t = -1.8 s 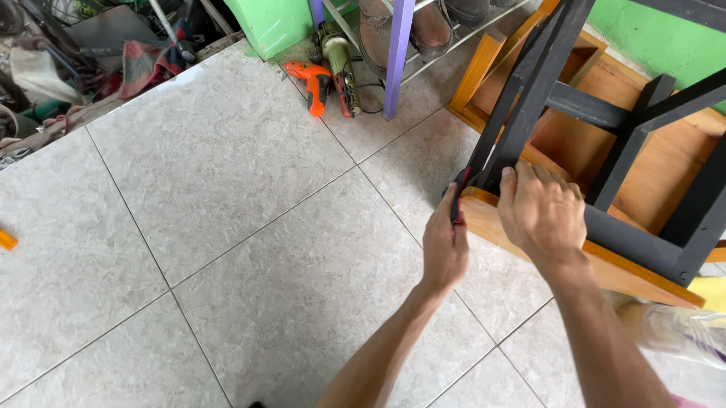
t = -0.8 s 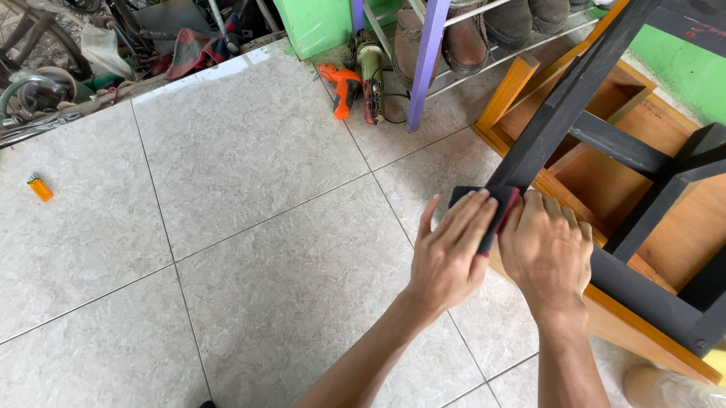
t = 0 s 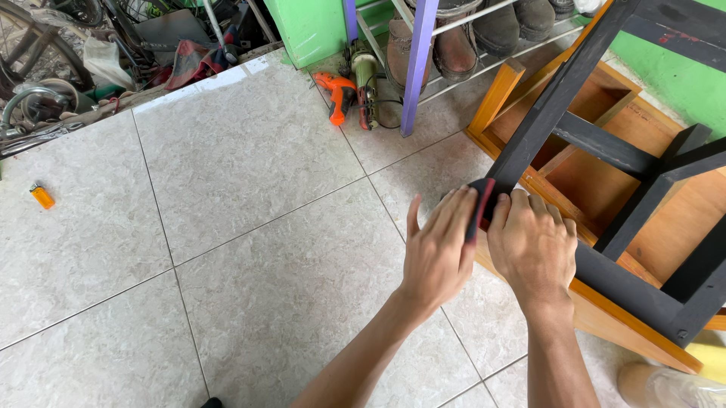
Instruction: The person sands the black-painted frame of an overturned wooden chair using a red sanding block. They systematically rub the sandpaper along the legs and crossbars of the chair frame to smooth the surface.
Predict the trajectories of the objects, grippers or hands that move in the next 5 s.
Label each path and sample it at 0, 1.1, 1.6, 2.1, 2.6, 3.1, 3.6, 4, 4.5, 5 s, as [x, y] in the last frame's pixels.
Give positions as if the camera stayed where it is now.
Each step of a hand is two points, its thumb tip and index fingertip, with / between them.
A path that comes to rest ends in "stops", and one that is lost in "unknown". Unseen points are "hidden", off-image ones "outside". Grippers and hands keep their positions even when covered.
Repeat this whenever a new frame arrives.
red and black sanding pad: [480, 206] [461, 212] [459, 201] [471, 199] [479, 214] [480, 227] [483, 212] [497, 215] [464, 205] [466, 213]
black-framed stool with wooden seat: [618, 170] [600, 163] [615, 165] [627, 168] [620, 185] [632, 184] [639, 177] [644, 167] [647, 173] [635, 182]
left hand: [468, 227]/[470, 193] [460, 223]/[459, 202] [453, 213]/[462, 235] [465, 214]/[468, 213] [469, 237]/[488, 207] [472, 264]/[503, 242] [480, 259]/[491, 221] [489, 225]/[504, 198] [457, 224]/[463, 194] [462, 246]/[470, 204]
right hand: [507, 199]/[513, 218] [508, 197]/[515, 218] [503, 196]/[509, 213] [504, 197]/[511, 205] [542, 198]/[541, 179] [556, 209]/[555, 190] [546, 209]/[545, 195] [541, 205]/[545, 195] stops

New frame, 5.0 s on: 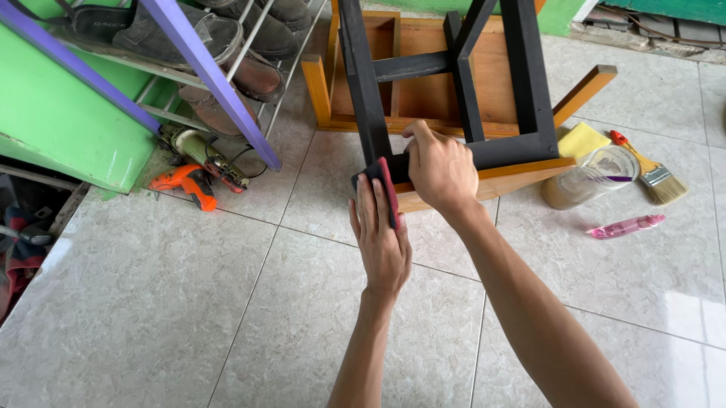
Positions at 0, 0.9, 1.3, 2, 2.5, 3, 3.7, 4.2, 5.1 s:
red and black sanding pad: [380, 187] [366, 208] [363, 200] [362, 205] [372, 210] [354, 216] [411, 251] [384, 211] [391, 207]
black-framed stool with wooden seat: [451, 77] [434, 90] [428, 92] [431, 85] [431, 81] [433, 79] [447, 79] [437, 85] [431, 82]
left hand: [399, 212]/[376, 179] [364, 212]/[378, 206] [369, 212]/[347, 195] [367, 214]/[372, 206] [386, 220]/[357, 200] [339, 213]/[349, 226] [372, 224]/[367, 208] [339, 192]/[367, 196] [332, 190]/[365, 191]
right hand: [415, 139]/[411, 133] [410, 135]/[402, 136] [410, 137]/[402, 140] [406, 136]/[401, 141] [406, 139]/[399, 144] [413, 137]/[403, 141] [411, 240]/[417, 239] [378, 216]/[383, 209] [395, 209]/[403, 201]

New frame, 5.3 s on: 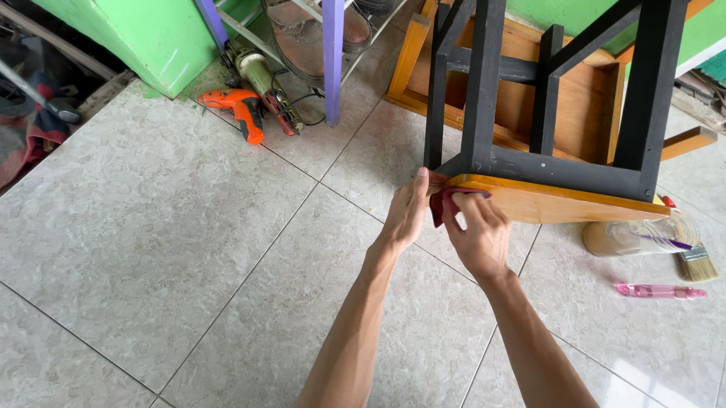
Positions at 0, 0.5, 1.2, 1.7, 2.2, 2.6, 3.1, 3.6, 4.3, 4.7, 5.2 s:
red and black sanding pad: [448, 204] [438, 203] [429, 206] [432, 209] [435, 210] [405, 200] [399, 198] [406, 200] [386, 222] [413, 197] [429, 193]
left hand: [421, 170]/[445, 183] [431, 203]/[437, 180] [385, 208]/[392, 187] [391, 210]/[399, 193] [394, 207]/[401, 189] [379, 210]/[386, 192] [380, 214]/[389, 198] [388, 201]/[391, 191] [388, 211]/[386, 211] [419, 204]/[412, 198] [439, 211]/[422, 185]
right hand: [449, 201]/[453, 197] [441, 203]/[444, 197] [428, 211]/[429, 205] [431, 210]/[430, 206] [432, 208]/[434, 206] [406, 200]/[411, 198] [408, 200]/[409, 202] [412, 200]/[414, 192] [447, 231]/[444, 216] [460, 235]/[458, 219] [466, 240]/[462, 222]

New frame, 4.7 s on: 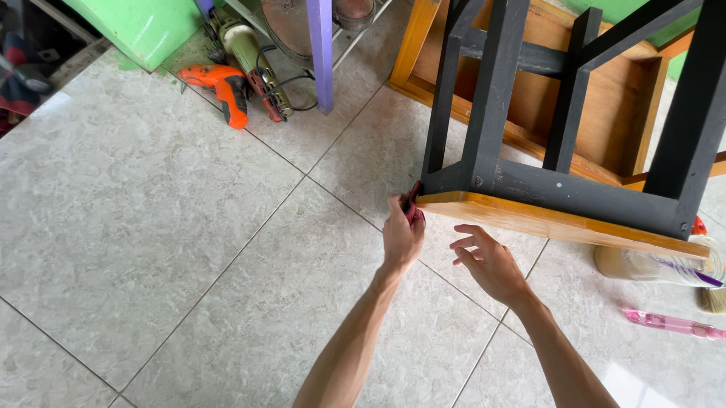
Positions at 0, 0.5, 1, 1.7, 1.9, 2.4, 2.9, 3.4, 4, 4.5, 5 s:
red and black sanding pad: [411, 202] [428, 204] [417, 198] [423, 209] [447, 218] [483, 207] [495, 198] [510, 205] [524, 209] [528, 198] [536, 208]
left hand: [417, 210]/[410, 203] [437, 224]/[420, 194] [420, 213]/[414, 187] [428, 224]/[418, 191] [453, 244]/[440, 203] [484, 240]/[495, 199] [515, 230]/[532, 187] [518, 235]/[548, 198] [538, 238]/[576, 204] [552, 225]/[586, 194] [549, 234]/[611, 217]
right hand: [458, 250]/[458, 231] [464, 256]/[462, 235] [459, 258]/[457, 238] [477, 271]/[468, 248] [485, 277]/[475, 257] [487, 290]/[488, 272] [506, 297]/[491, 270] [518, 302]/[500, 281] [507, 303]/[499, 292] [512, 303]/[500, 291] [512, 307]/[500, 294]

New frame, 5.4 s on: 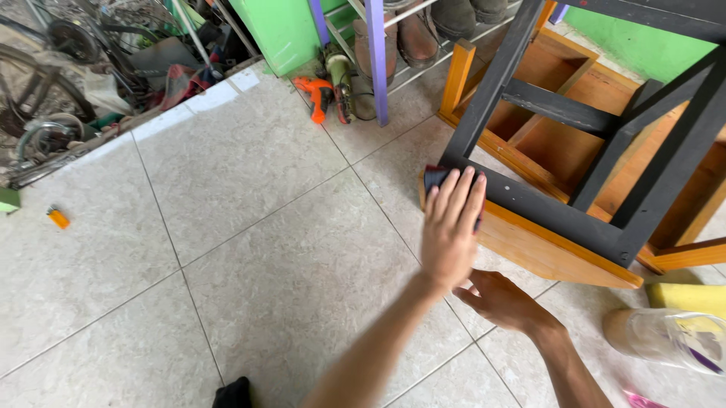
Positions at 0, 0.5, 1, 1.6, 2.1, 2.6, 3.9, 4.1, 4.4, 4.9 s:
red and black sanding pad: [449, 190] [452, 191] [494, 220] [528, 230] [535, 256] [533, 216] [531, 219] [565, 237] [601, 238] [615, 261]
black-framed stool with wooden seat: [590, 136] [590, 136] [590, 136] [590, 136] [590, 136] [591, 123] [579, 127] [581, 122] [584, 113] [566, 119]
left hand: [481, 215]/[485, 184] [448, 204]/[473, 180] [478, 219]/[518, 204] [527, 251]/[554, 222] [505, 225]/[519, 217] [493, 186]/[497, 173] [495, 187]/[497, 176] [495, 184]/[497, 175] [498, 183]/[499, 174] [548, 218]/[554, 198]
right hand: [456, 292]/[453, 284] [452, 288]/[448, 279] [462, 295]/[458, 283] [514, 285]/[503, 272] [547, 268]/[556, 259] [506, 233]/[521, 215] [521, 226]/[521, 223] [569, 244]/[566, 241] [601, 248]/[601, 247] [608, 266]/[609, 266]

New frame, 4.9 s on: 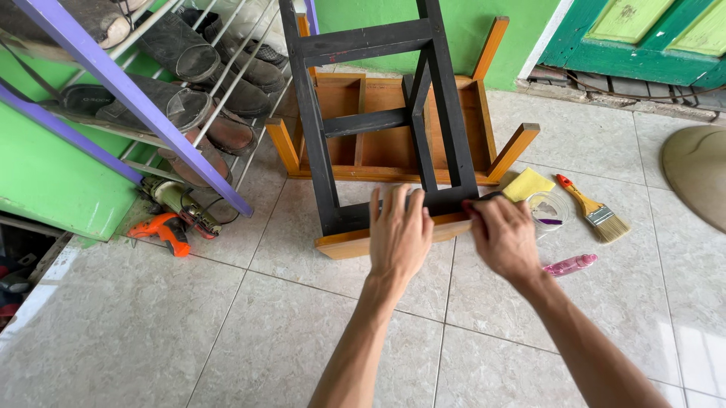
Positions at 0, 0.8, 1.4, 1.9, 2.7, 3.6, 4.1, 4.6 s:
red and black sanding pad: [479, 205] [488, 215] [483, 216] [478, 216] [487, 220] [488, 230] [497, 223] [493, 216]
black-framed stool with wooden seat: [383, 130] [404, 123] [416, 119] [454, 107] [455, 115] [435, 126] [423, 126] [413, 127]
left hand: [424, 207]/[417, 191] [448, 195]/[438, 184] [492, 185]/[482, 169] [495, 176]/[483, 162] [490, 180]/[485, 165] [492, 181]/[481, 167] [489, 183]/[481, 168] [489, 186]/[480, 169]
right hand: [478, 211]/[478, 210] [498, 202]/[498, 206] [487, 210]/[478, 212] [483, 211]/[477, 209] [490, 218]/[488, 215] [484, 232]/[490, 202] [488, 233]/[493, 203] [489, 226]/[483, 195]

